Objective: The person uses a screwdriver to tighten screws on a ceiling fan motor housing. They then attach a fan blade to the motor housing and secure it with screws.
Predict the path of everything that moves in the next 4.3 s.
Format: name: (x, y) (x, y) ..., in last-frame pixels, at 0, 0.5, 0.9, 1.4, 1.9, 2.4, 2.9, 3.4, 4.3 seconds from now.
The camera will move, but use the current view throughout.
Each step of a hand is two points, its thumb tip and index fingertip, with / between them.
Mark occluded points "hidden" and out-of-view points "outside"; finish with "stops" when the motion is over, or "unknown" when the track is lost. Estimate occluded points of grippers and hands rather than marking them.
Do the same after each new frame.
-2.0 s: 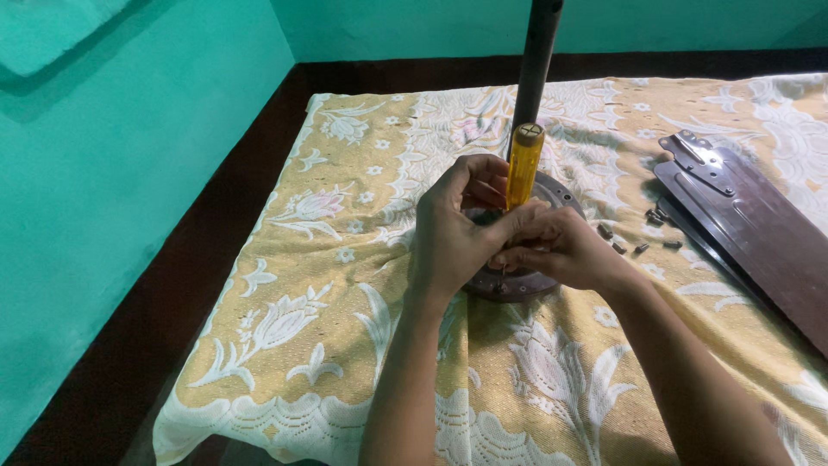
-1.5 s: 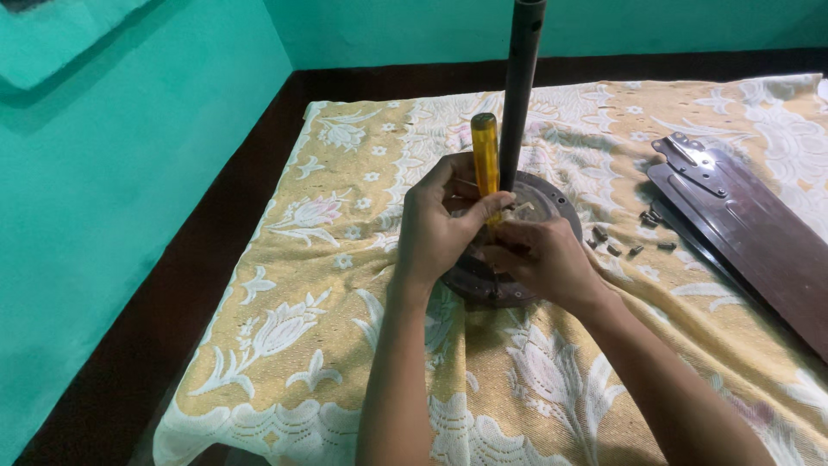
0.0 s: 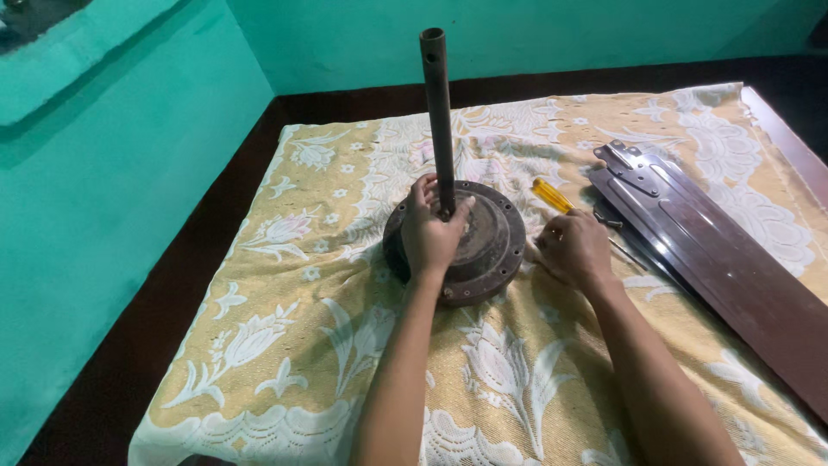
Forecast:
yellow-handled screwdriver: (564, 206) (564, 206) (564, 206) (564, 206) (564, 206) (564, 206) (564, 213) (606, 165) (631, 164)
small dark screw: hidden (555, 196) (529, 233) (514, 255) (521, 252) (519, 263) stops
left hand: (473, 195)/(442, 184) (461, 210)/(461, 199) (457, 224)/(468, 211) (462, 220)/(461, 204) (459, 221)/(461, 204) (457, 221)/(456, 202) (483, 232)/(474, 204) (527, 261)/(526, 255) (510, 267)/(521, 262)
right hand: (544, 239)/(546, 235) (559, 196)/(558, 193) (534, 230)/(528, 228) (525, 253)/(513, 248) (530, 245)/(519, 236) (576, 240)/(580, 231) (569, 228)/(578, 211) (582, 185)/(576, 159) (587, 188)/(579, 177)

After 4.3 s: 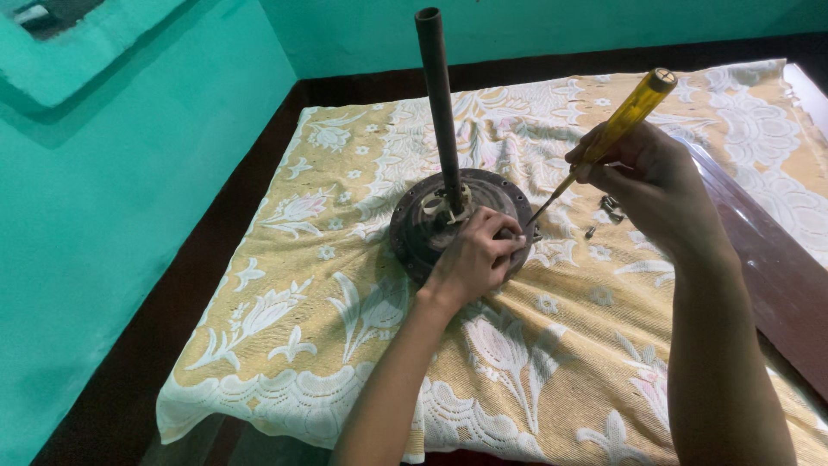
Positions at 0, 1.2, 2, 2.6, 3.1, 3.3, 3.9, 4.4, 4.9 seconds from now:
yellow-handled screwdriver: (605, 140) (582, 157) (564, 157) (539, 158) (555, 155) (542, 159) (535, 157) (567, 150) (555, 164)
left hand: (512, 251)/(523, 246) (492, 240)/(516, 232) (540, 229)/(539, 203) (546, 215)/(536, 216) (552, 206)/(547, 196) (544, 213)/(533, 206) (535, 216)/(540, 203) (546, 206)/(547, 190) (567, 202)/(552, 206)
right hand: (588, 170)/(581, 158) (568, 182)/(563, 166) (544, 185)/(555, 167) (522, 188)/(534, 160) (533, 170)/(572, 128) (551, 173)/(568, 108) (536, 183)/(561, 117) (551, 170)/(611, 85) (563, 142)/(595, 101)

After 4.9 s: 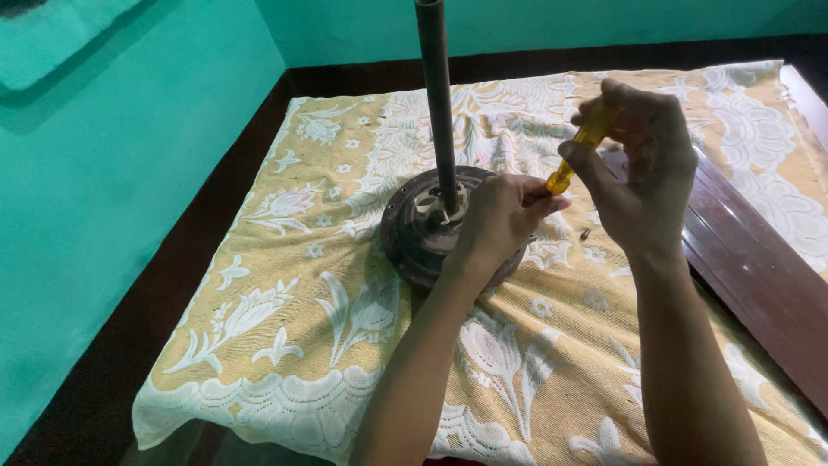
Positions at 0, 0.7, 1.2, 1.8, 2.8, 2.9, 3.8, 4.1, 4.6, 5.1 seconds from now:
yellow-handled screwdriver: (569, 166) (564, 170) (569, 164) (532, 157) (568, 161) (569, 152) (570, 189) (555, 190) (518, 175) (531, 187)
left hand: (569, 202)/(553, 205) (569, 207)/(562, 183) (573, 200)/(561, 174) (555, 172)/(537, 141) (568, 192)/(556, 158) (553, 180)/(537, 151) (471, 205)/(420, 176) (473, 208)/(423, 178) (476, 208)/(423, 182) (473, 213)/(430, 191)
right hand: (571, 140)/(606, 98) (575, 130)/(581, 87) (593, 123)/(607, 76) (542, 131)/(542, 90) (570, 120)/(608, 95) (582, 119)/(607, 85) (685, 107)/(613, 129) (636, 105)/(581, 125) (540, 73)/(515, 114) (568, 101)/(549, 123)

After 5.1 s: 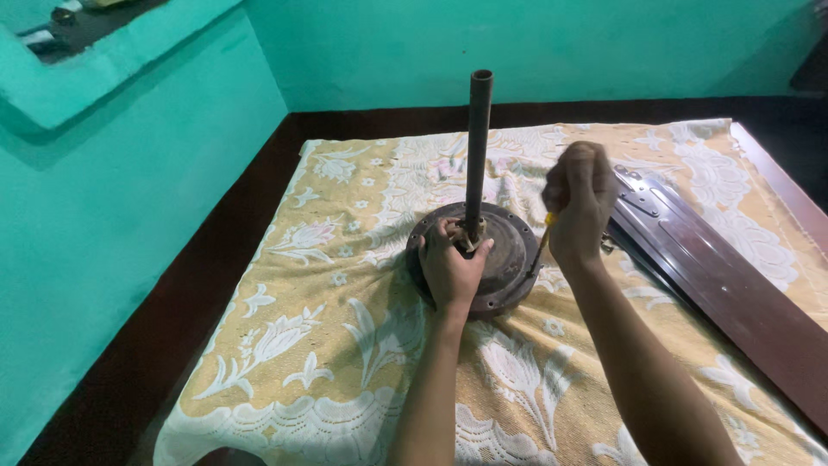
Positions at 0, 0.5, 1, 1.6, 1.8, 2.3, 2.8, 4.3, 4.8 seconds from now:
yellow-handled screwdriver: (551, 217) (549, 212) (570, 216) (560, 212) (565, 211) (552, 288) (594, 309) stops
small dark screw: hidden hidden hidden hidden hidden hidden hidden (535, 222) (545, 251)
left hand: (492, 242)/(453, 222) (494, 240)/(455, 219) (491, 239)/(450, 219) (493, 242)/(454, 221) (495, 241)/(456, 221) (485, 225)/(460, 221) (494, 228)/(467, 197) (521, 246)/(472, 203) (497, 244)/(487, 204)
right hand: (584, 149)/(567, 166) (583, 140)/(561, 168) (629, 150)/(597, 170) (607, 142)/(576, 171) (621, 134)/(591, 167) (549, 296)/(561, 294) (557, 253)/(551, 249) (539, 221)/(546, 217) (553, 246)/(546, 245)

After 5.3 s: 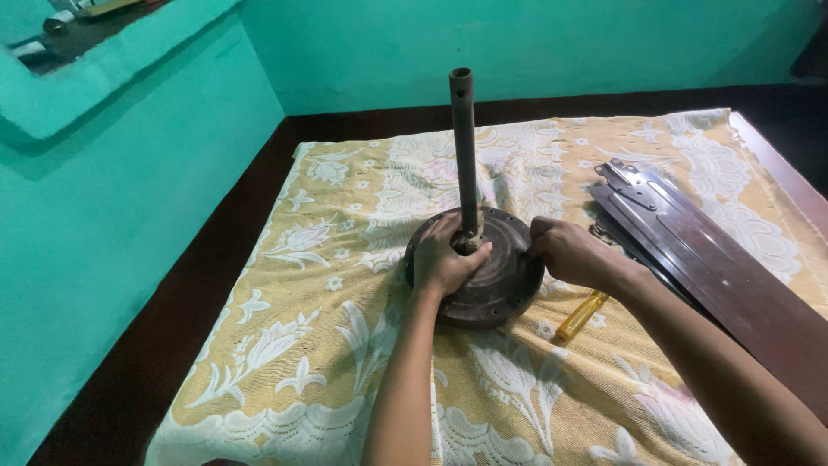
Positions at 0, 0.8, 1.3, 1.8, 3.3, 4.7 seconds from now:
yellow-handled screwdriver: (589, 308) (588, 303) (652, 157) (617, 171) (605, 176) (587, 174)
left hand: (489, 246)/(476, 210) (497, 244)/(466, 200) (542, 240)/(555, 207) (513, 253)/(540, 214) (526, 247)/(534, 207) (526, 232)/(535, 207)
right hand: (536, 250)/(527, 261) (592, 310)/(565, 302) (657, 160)/(651, 135) (628, 170)/(626, 154) (593, 176)/(630, 159) (571, 176)/(618, 145)

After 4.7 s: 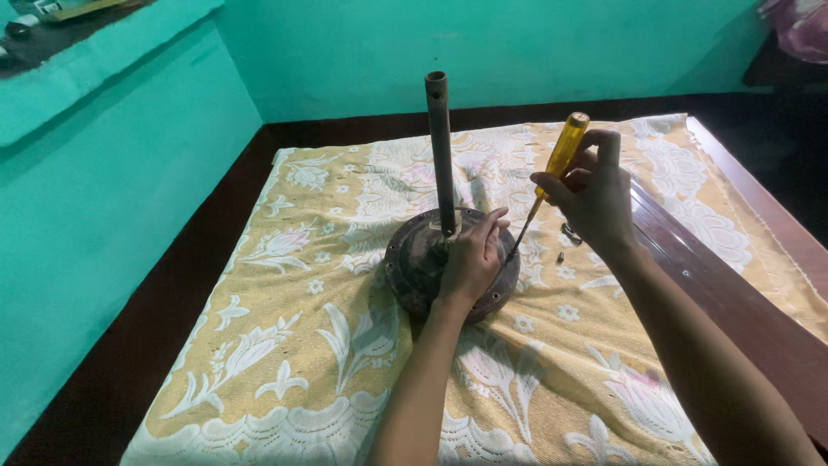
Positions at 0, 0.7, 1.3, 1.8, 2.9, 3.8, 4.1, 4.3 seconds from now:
yellow-handled screwdriver: (552, 172) (538, 156) (539, 160) (537, 164) (527, 158) (522, 156) (531, 150) (525, 158)
ceiling fan motor housing with downrod: (449, 263) (449, 245) stops
left hand: (498, 229)/(506, 204) (541, 187)/(526, 189) (540, 191)/(523, 192) (540, 196)/(532, 197) (540, 175)/(519, 148) (533, 165)/(508, 138) (543, 172)/(532, 142) (539, 177)/(520, 156)
right hand: (538, 174)/(580, 144) (525, 167)/(534, 119) (525, 164)/(539, 111) (535, 159)/(543, 107) (537, 140)/(543, 106) (529, 145)/(532, 112) (541, 140)/(545, 117) (533, 141)/(552, 112)

